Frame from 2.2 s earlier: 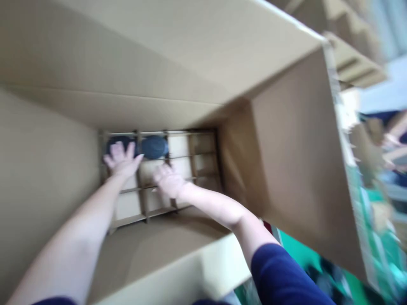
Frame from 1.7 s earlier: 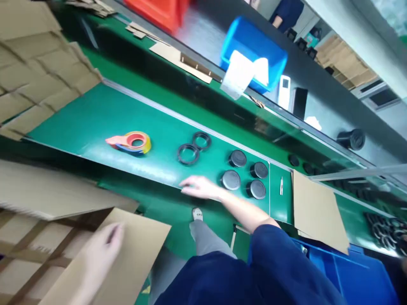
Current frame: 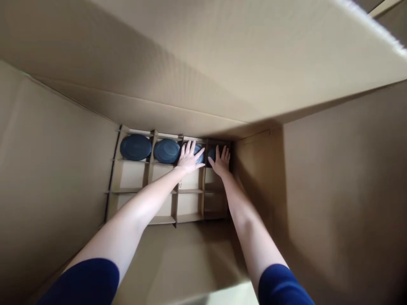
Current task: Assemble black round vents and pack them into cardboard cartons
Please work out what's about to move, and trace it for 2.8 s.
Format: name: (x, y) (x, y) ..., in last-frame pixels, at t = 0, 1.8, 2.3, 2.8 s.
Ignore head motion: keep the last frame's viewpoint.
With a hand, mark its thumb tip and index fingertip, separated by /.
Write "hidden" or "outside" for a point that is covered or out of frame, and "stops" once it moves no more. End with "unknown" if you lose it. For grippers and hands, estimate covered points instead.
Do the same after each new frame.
black round vent: (218, 156) hidden hidden outside
left hand: (203, 165)/(204, 148) outside outside outside
right hand: (210, 159)/(218, 147) outside outside outside

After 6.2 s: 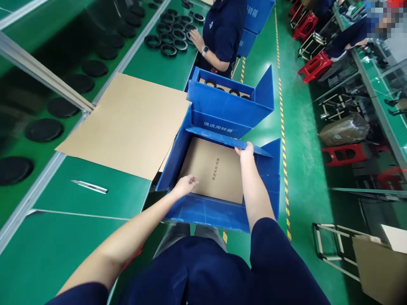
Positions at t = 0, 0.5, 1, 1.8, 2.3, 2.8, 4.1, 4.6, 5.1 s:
printed cardboard sheet: (213, 169) (214, 166) (207, 170) (175, 185) (113, 99) (144, 123) stops
blue plastic box with flaps: (216, 178) (212, 183) (210, 182) (246, 195) (216, 175) stops
bunch of black plastic rings: hidden hidden hidden hidden (197, 174) (197, 174) (199, 174) (229, 179) outside
bunch of black plastic rings: hidden hidden hidden hidden (228, 183) (228, 183) (232, 180) (209, 192) (137, 228)
left hand: (196, 181)/(196, 178) (191, 168)/(186, 166) unknown
right hand: (245, 139)/(239, 138) (249, 132)/(249, 130) (245, 141)/(246, 139) (276, 172)/(277, 168) (240, 170)/(240, 167) (225, 184)/(225, 185) (225, 186)/(226, 178) unknown

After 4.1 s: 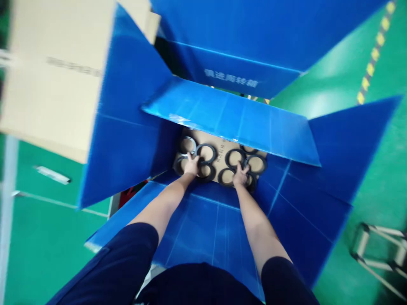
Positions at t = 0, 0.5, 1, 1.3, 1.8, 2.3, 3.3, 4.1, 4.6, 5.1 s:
bunch of black plastic rings: (196, 158) (181, 254) outside outside outside outside stops
bunch of black plastic rings: (245, 168) (196, 196) outside (2, 290) outside outside stops
left hand: (198, 168)/(198, 158) (189, 261)/(184, 221) outside outside/(31, 303) outside outside outside outside outside outside

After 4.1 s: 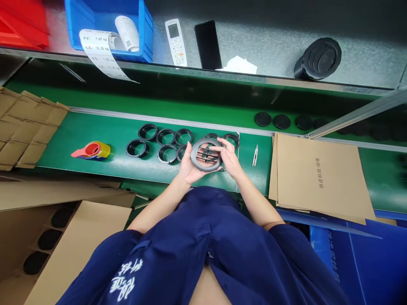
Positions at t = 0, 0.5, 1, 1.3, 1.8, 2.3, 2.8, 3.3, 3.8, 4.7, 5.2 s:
black round louvered vent cover: (207, 154) (211, 156) (207, 158) (228, 140) (232, 135) (232, 140) stops
black round louvered vent cover: (263, 119) (263, 119) (263, 119) (263, 119) (263, 119) (254, 116) (206, 138) (206, 146) (202, 150) (207, 136) (210, 136)
black round louvered vent cover: (282, 122) (282, 122) (282, 122) (282, 122) (282, 122) (282, 122) (282, 122) (282, 122) (282, 122) (282, 122) (264, 118)
left hand: (190, 142)/(210, 144) (196, 144)/(214, 147) (202, 147)/(214, 149) (193, 146)/(202, 148) (188, 146)/(196, 147) (197, 143)/(201, 142) (195, 125)/(208, 125) (183, 133)/(207, 132) (187, 139)/(207, 140) (180, 145)/(189, 146) (194, 138)/(200, 136)
right hand: (222, 149)/(210, 149) (230, 149)/(215, 149) (203, 170)/(205, 146) (218, 146)/(227, 131) (222, 137)/(227, 128) (254, 111)/(256, 116) (217, 142)/(212, 156) (220, 139)/(207, 140) (201, 164)/(198, 147) (197, 139)/(199, 128) (267, 113)/(269, 115)

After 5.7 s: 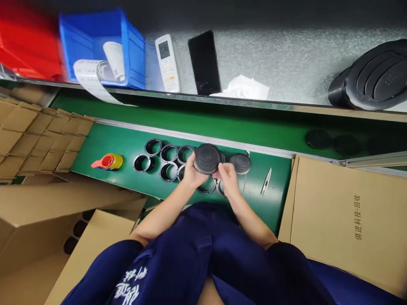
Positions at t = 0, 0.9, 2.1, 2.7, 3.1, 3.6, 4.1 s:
black round louvered vent cover: (207, 158) (207, 190) (230, 187) stops
black round louvered vent cover: (319, 139) (319, 139) (319, 139) (306, 135) (244, 138) (202, 179) (194, 197)
left hand: (197, 152)/(208, 151) (187, 179)/(211, 185) (186, 192)/(195, 193) (184, 175)/(188, 170) (207, 158)/(212, 155) (181, 168)/(204, 169) (168, 186)/(198, 188)
right hand: (220, 165)/(220, 167) (225, 189)/(210, 183) (217, 189)/(225, 173) (316, 124)/(314, 126) (247, 142)/(250, 149) (213, 183)/(208, 175) (206, 197)/(195, 188)

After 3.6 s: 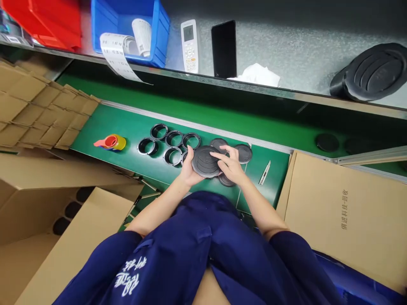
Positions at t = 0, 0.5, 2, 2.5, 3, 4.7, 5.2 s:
black round louvered vent cover: (227, 177) (227, 177) (227, 177) (234, 184) (96, 218) hidden hidden
black round louvered vent cover: (207, 161) (198, 175) (207, 174) (218, 180) (66, 220) hidden hidden
left hand: (189, 147)/(211, 149) (176, 160)/(204, 164) (193, 180)/(194, 172) (213, 195)/(217, 169) (67, 223)/(34, 223) unknown
right hand: (219, 161)/(213, 156) (213, 170)/(201, 165) (201, 174)/(207, 161) (230, 190)/(233, 169) (105, 223)/(84, 204) (61, 236)/(59, 239) (229, 159)/(241, 143)

